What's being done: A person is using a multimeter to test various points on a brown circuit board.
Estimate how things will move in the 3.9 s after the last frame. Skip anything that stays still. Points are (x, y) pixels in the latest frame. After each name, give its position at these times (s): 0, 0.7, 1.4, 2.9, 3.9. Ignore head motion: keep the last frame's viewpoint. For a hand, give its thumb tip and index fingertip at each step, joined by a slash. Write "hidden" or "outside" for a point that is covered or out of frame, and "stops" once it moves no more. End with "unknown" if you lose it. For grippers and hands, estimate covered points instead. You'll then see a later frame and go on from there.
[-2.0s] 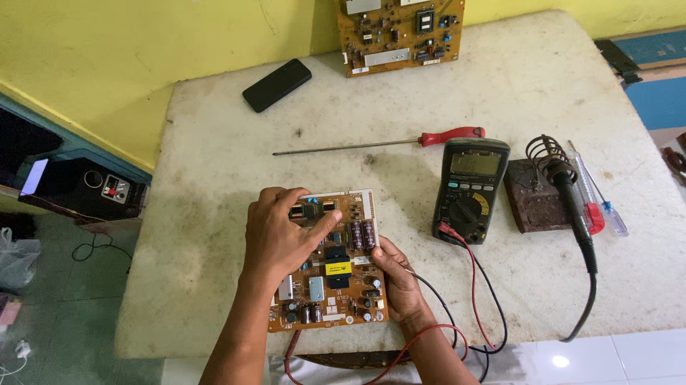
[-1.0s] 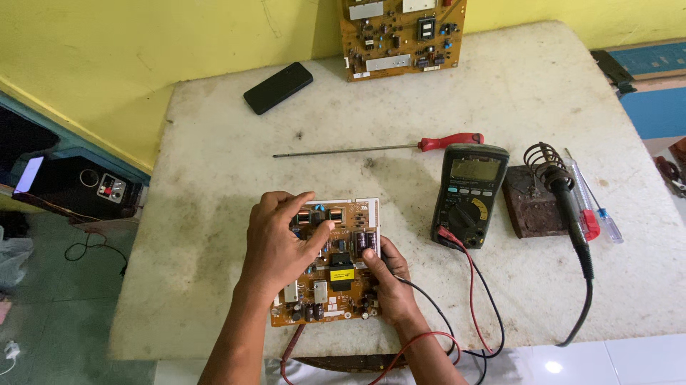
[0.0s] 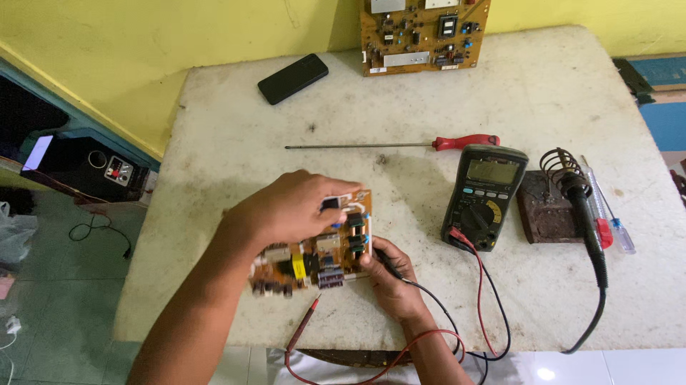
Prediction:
brown circuit board with yellow-labelled transformer: (313, 244) (338, 215) (317, 226) (310, 230) (311, 234)
black multimeter probe: (388, 265) (401, 250) (389, 253) (388, 251) (380, 252)
left hand: (341, 215)/(363, 189) (301, 266)/(283, 224) (302, 262)/(285, 254) (299, 267)/(277, 262) (298, 270)/(277, 262)
right hand: (364, 259)/(359, 240) (387, 239)/(383, 221) (368, 247)/(367, 223) (345, 260)/(369, 228) (345, 262)/(373, 222)

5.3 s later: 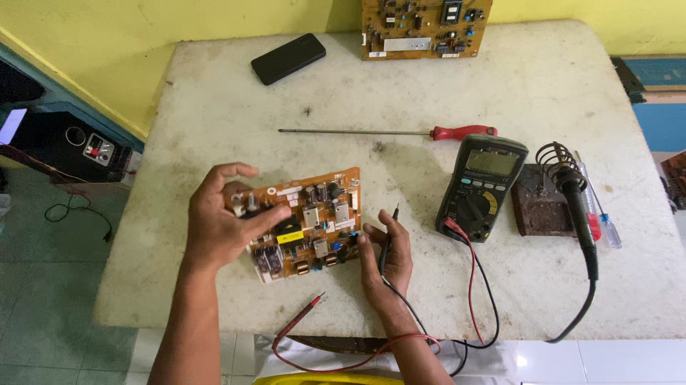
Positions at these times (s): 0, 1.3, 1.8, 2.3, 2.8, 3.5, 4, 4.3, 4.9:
brown circuit board with yellow-labelled transformer: (304, 226) (330, 203) stops
black multimeter probe: (387, 244) (392, 287) (384, 293) (379, 288) (390, 284) (381, 276) (385, 276) (391, 269) (392, 255)
left hand: (288, 214)/(256, 173) (309, 218)/(300, 207) stops
right hand: (363, 239)/(384, 213) (384, 281)/(379, 265) (376, 286)/(377, 280) (368, 282)/(369, 278) (383, 280)/(383, 271) (371, 271)/(373, 259) (376, 272)/(378, 263) (385, 272)/(388, 251) (387, 256)/(388, 238)

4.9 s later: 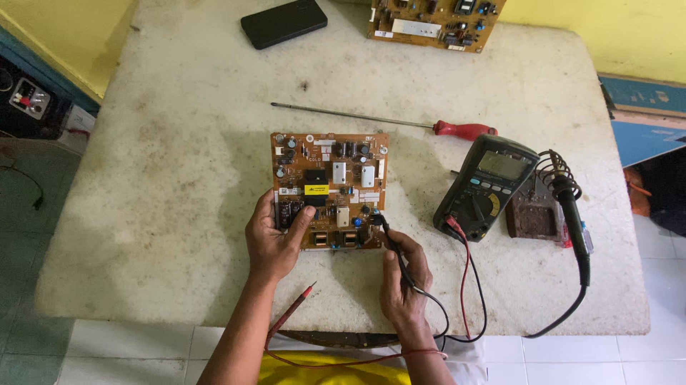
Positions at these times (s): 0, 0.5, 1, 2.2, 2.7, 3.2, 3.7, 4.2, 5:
brown circuit board with yellow-labelled transformer: (329, 192) (330, 191) (330, 192) (331, 193) (330, 194) (333, 195) (348, 223) (354, 223) (354, 223)
black multimeter probe: (397, 252) (391, 241) (387, 242) (388, 243) (388, 243) (391, 246) (428, 268) (459, 289) (474, 323)
left hand: (308, 208)/(296, 192) (309, 209)/(294, 190) (306, 208)/(294, 192) (283, 210)/(290, 189) (285, 212)/(292, 193) (283, 212)/(293, 199) (295, 235)/(301, 214) (288, 291)/(292, 278) outside/(426, 367)
right hand: (392, 253)/(392, 234) (375, 246)/(380, 221) (362, 252)/(374, 222) (362, 253)/(374, 224) (362, 254)/(376, 224) (379, 251)/(380, 227) (403, 264)/(409, 245) (449, 286)/(450, 267) (476, 328)/(470, 309)

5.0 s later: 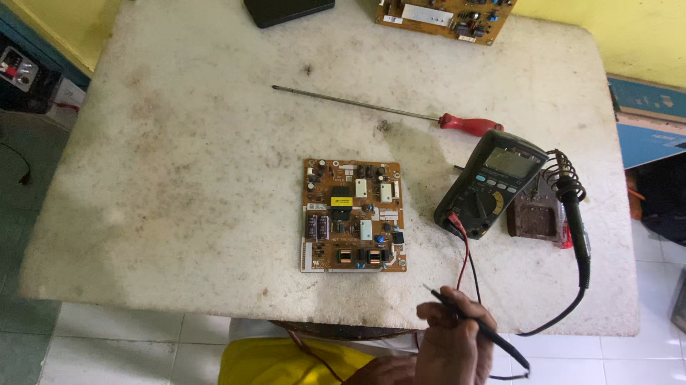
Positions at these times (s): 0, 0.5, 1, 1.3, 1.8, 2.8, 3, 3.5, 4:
black multimeter probe: (472, 321) (578, 345) (448, 287) (444, 287) (439, 288) stops
red multimeter probe: hidden hidden hidden (264, 321) (262, 322) (349, 253) stops
left hand: (408, 382)/(418, 360) (301, 363)/(298, 366) (245, 361)/(243, 364) (258, 321)/(265, 330) (267, 324)/(270, 324) (353, 255)/(354, 248) stops
right hand: (473, 326)/(467, 307) (584, 348)/(585, 341) (426, 280)/(435, 276) (422, 279)/(431, 277) (417, 278)/(424, 273) stops

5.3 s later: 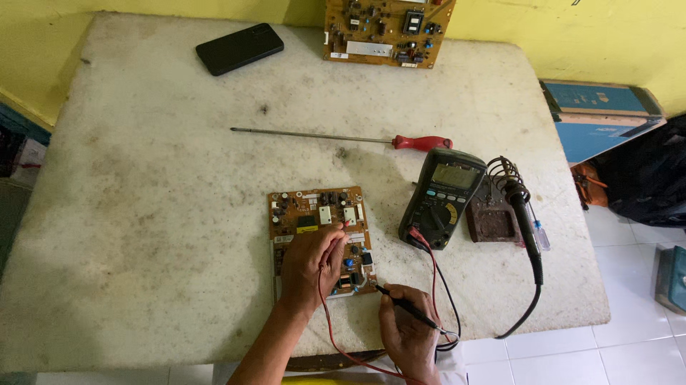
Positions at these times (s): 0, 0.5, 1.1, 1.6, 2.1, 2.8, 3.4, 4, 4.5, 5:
black multimeter probe: (407, 307) (408, 306) (408, 306) (408, 305) (408, 306) (408, 306) (397, 319) (410, 288) (409, 296) (408, 295)
red multimeter probe: (332, 245) (332, 244) (332, 244) (333, 243) (333, 242) (311, 278) stops
left hand: (346, 238)/(343, 233) (342, 239)/(341, 237) (342, 239)/(341, 236) (342, 239)/(341, 235) (342, 239)/(341, 234) (325, 274)/(319, 277) stops
right hand: (387, 299)/(392, 294) (387, 298)/(391, 293) (386, 298)/(391, 294) (387, 298)/(392, 294) (387, 299)/(392, 294) (387, 298)/(392, 294) (384, 306)/(384, 303) (391, 295)/(377, 288) stops

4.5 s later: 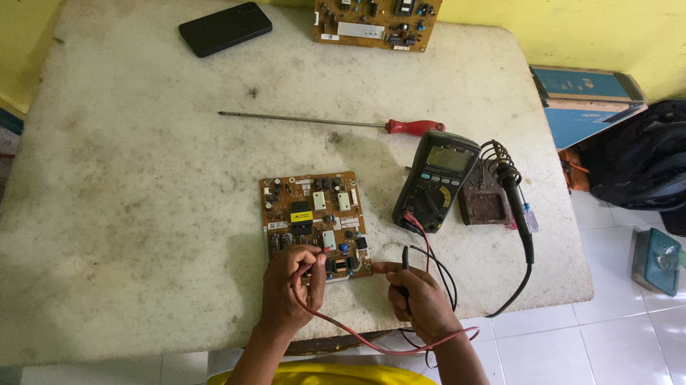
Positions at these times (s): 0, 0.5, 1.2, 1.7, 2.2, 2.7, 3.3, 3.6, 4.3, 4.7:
black multimeter probe: (405, 278) (404, 277) (423, 279) (404, 288) (381, 301) (382, 301) (360, 299) (354, 304) (349, 298) (349, 298)
right hand: (392, 277)/(372, 269) (390, 275)/(370, 267) (416, 269)/(415, 270) (387, 284)/(391, 281) (370, 304)/(361, 292) (372, 299)/(363, 294) (362, 307)/(352, 293) (349, 327)/(359, 283) (367, 354)/(370, 330) unknown

